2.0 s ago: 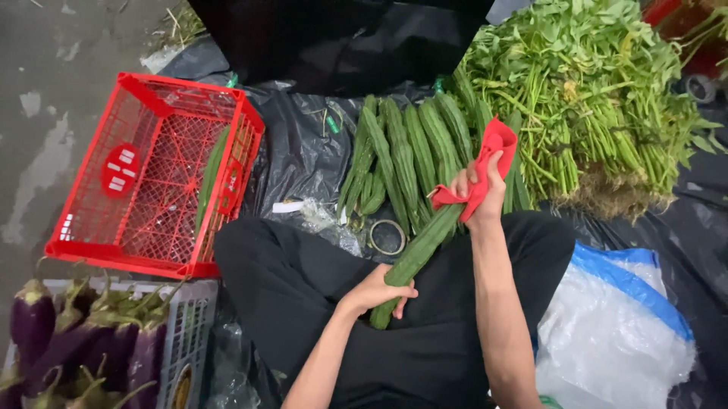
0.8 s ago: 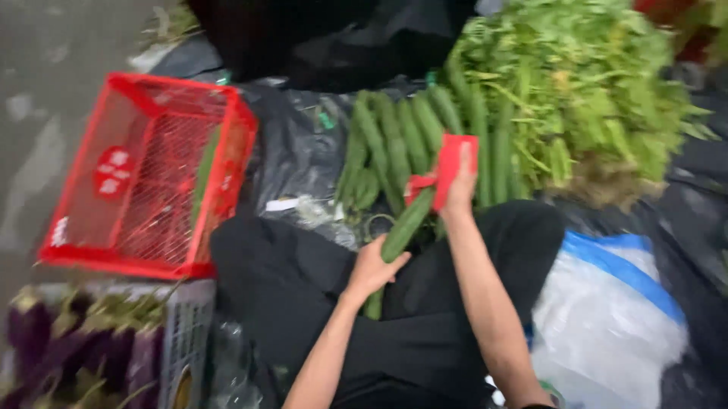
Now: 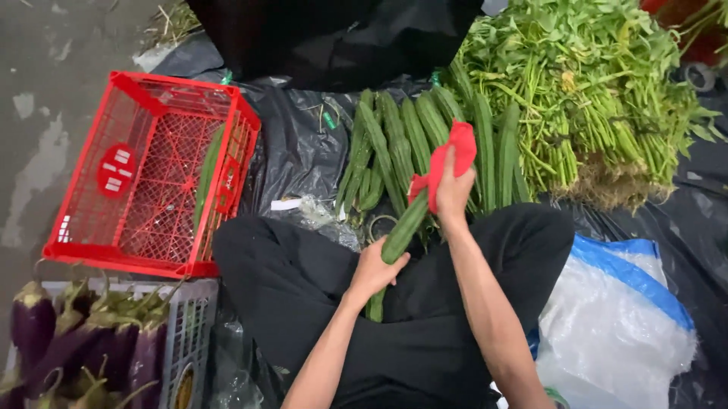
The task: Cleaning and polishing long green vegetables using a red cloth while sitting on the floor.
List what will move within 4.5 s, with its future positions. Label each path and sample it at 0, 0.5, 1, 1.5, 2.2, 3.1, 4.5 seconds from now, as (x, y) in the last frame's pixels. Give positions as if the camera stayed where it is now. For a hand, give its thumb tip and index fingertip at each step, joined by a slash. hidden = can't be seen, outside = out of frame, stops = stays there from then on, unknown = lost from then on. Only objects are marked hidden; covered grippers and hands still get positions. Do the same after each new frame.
red cloth: (448, 162) (458, 178) (437, 174) (441, 190) (493, 179) (459, 191) (432, 218)
long green ridged gourd: (404, 231) (412, 233) (406, 225) (405, 227) (408, 228) (169, 132) (190, 192)
left hand: (406, 258)/(400, 254) (407, 264)/(402, 252) (399, 265)/(398, 261) (400, 262)/(403, 256) (401, 270)/(400, 259) (195, 161)/(161, 152) (334, 182)/(336, 174)
right hand: (451, 142)/(440, 162) (475, 141)/(467, 168) (452, 145)/(440, 138) (481, 164)/(436, 155) (547, 157)/(523, 147) (484, 156)/(475, 151) (408, 193)/(422, 186)

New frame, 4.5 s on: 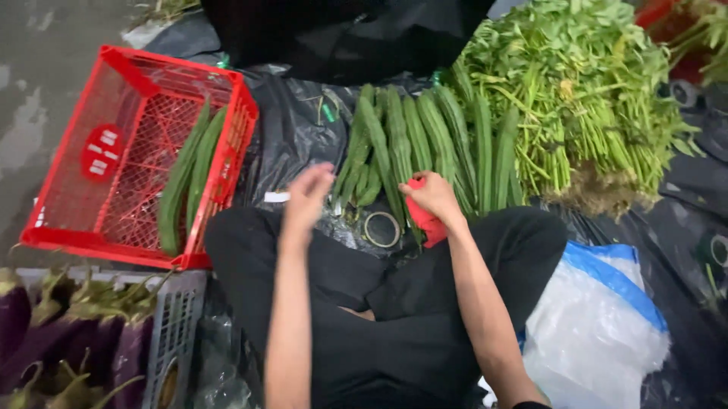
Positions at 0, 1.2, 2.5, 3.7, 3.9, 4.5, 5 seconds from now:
red cloth: (424, 214) (397, 219) (385, 235) (379, 181) (385, 183) (421, 174) (436, 169)
tapered green ridged gourd: (399, 148) (327, 205) (320, 203) (350, 197) (361, 198) (382, 189) (415, 194)
left hand: (328, 174)/(329, 166) (295, 177)/(309, 178) (271, 190)/(291, 173) (266, 189)/(287, 192) (276, 188)/(297, 190) (327, 181)/(334, 181) (373, 212)/(369, 216)
right hand: (401, 187)/(415, 181) (381, 186)/(379, 163) (363, 239)/(365, 218) (396, 187)/(393, 167) (386, 199)/(402, 176) (434, 167)/(439, 167) (423, 168)/(449, 162)

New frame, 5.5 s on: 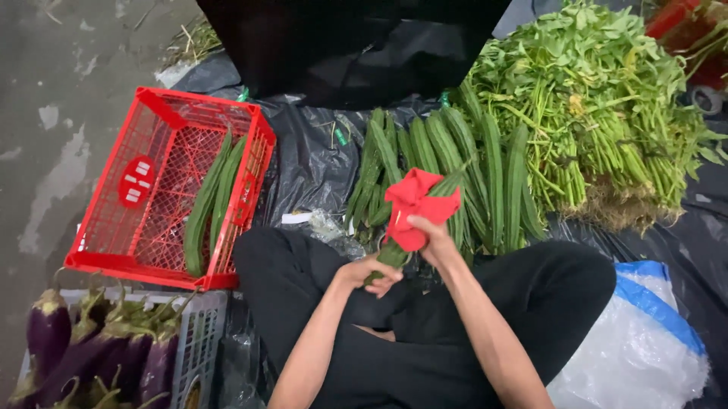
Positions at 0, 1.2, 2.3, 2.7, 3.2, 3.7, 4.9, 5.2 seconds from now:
red cloth: (419, 206) (428, 200) (422, 203) (452, 177) (424, 195) (442, 210) (415, 210) (411, 202)
tapered green ridged gourd: (417, 222) (418, 213) (420, 208) (384, 193) (413, 209) (420, 226) (409, 197) (402, 193)
left hand: (401, 278)/(381, 281) (400, 267)/(391, 270) (402, 262)/(398, 271) (383, 248)/(376, 260) (396, 265)/(385, 271) (401, 272)/(394, 281) (404, 249)/(395, 253) (397, 240)/(388, 248)
right hand: (409, 222)/(422, 198) (451, 201)/(464, 186) (424, 211)/(429, 187) (434, 189)/(458, 171) (440, 197)/(436, 190) (433, 209)/(428, 180) (414, 197)/(430, 169) (415, 204)/(424, 174)

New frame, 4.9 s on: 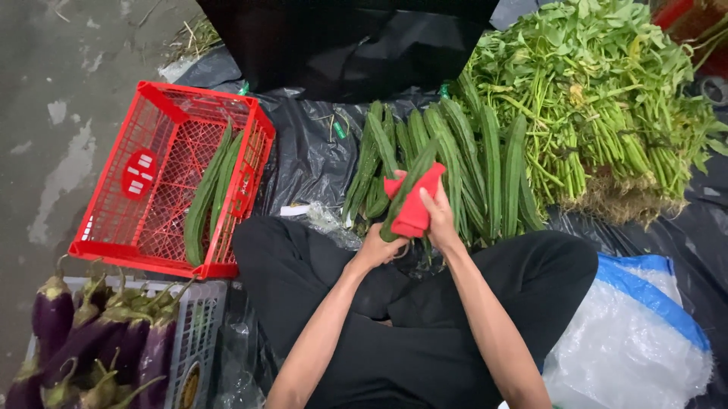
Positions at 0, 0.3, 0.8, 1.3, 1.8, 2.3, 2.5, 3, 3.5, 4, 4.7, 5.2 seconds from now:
red cloth: (416, 201) (412, 193) (434, 198) (415, 184) (442, 180) (433, 181) (439, 183) (451, 174) (458, 180) (432, 207) (462, 199) (425, 176)
tapered green ridged gourd: (411, 189) (403, 184) (422, 212) (407, 204) (425, 204) (416, 206) (421, 208) (425, 212) (425, 192) (420, 188) (436, 200) (425, 198)
left hand: (407, 241)/(398, 245) (399, 232)/(390, 239) (405, 240)/(400, 242) (404, 243)/(397, 246) (407, 249)/(397, 251) (382, 252)/(392, 260) (403, 255)/(399, 263) (417, 259)/(419, 248) (415, 237)/(406, 236) (416, 237)/(407, 243) (421, 249)/(411, 255) (412, 248)/(400, 257)
right hand: (415, 188)/(431, 160) (416, 196)/(425, 165) (444, 181)/(460, 160) (384, 196)/(425, 156) (425, 175)/(458, 145) (402, 195)/(455, 146) (408, 192)/(461, 143) (434, 170)/(443, 169) (464, 166)/(471, 158) (424, 186)/(426, 182) (459, 176)/(451, 172) (469, 175)/(454, 170)

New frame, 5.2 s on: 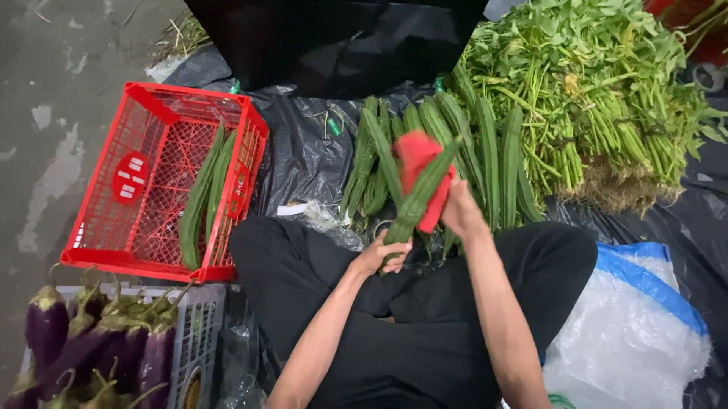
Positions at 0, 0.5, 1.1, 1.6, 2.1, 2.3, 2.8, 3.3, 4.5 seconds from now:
red cloth: (422, 174) (405, 202) (428, 192) (434, 191) (427, 193) (433, 214) (438, 200) stops
tapered green ridged gourd: (422, 195) (413, 204) (427, 192) (434, 187) (412, 188) (426, 210) (434, 199) (439, 196) (417, 199)
left hand: (411, 247)/(399, 256) (387, 253)/(395, 265) (414, 243)/(394, 258) (420, 239)/(406, 245) (386, 240)/(404, 251) (398, 262)/(394, 267) (417, 247)/(405, 254) (415, 242)/(402, 222) (395, 265)/(380, 260)
right hand: (466, 172)/(450, 167) (439, 189)/(433, 196) (418, 194)/(416, 199) (418, 180)/(430, 181) (458, 168)/(422, 157) (438, 211)/(425, 180) (432, 178)/(438, 171) (444, 175)/(443, 165) (470, 170)/(433, 155)

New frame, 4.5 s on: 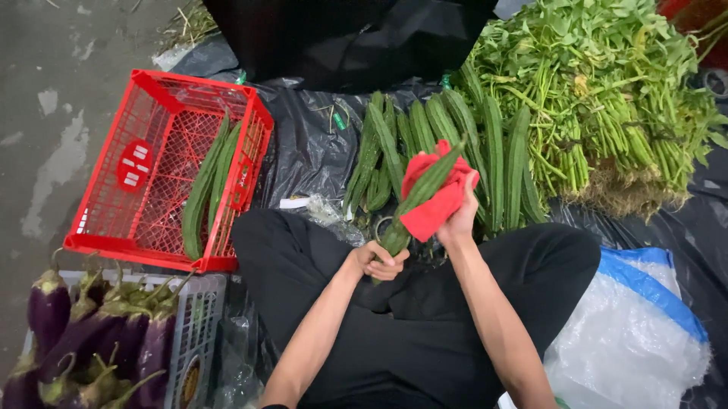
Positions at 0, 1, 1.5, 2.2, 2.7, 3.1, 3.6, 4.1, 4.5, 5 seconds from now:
red cloth: (439, 194) (440, 194) (438, 190) (417, 189) (417, 199) (409, 200) (438, 187) (415, 197) (453, 191) (416, 199)
tapered green ridged gourd: (421, 195) (435, 190) (432, 188) (407, 180) (415, 193) (408, 194) (431, 195) (415, 197) (437, 199) (415, 202)
left hand: (397, 262)/(382, 256) (420, 248)/(407, 255) (409, 234)/(404, 230) (407, 230)/(401, 224) (412, 239)/(400, 246) (408, 240)/(399, 246) (417, 238)/(409, 237) (418, 246)/(407, 255) (417, 245)/(410, 248) (412, 246)/(407, 251)
right hand: (476, 168)/(439, 152) (431, 185)/(434, 179) (463, 166)/(434, 162) (435, 181)/(438, 164) (418, 178)/(410, 189) (400, 188)/(404, 171) (454, 164)/(426, 176) (415, 179)/(420, 181) (480, 166)/(441, 175) (417, 178)/(419, 178)

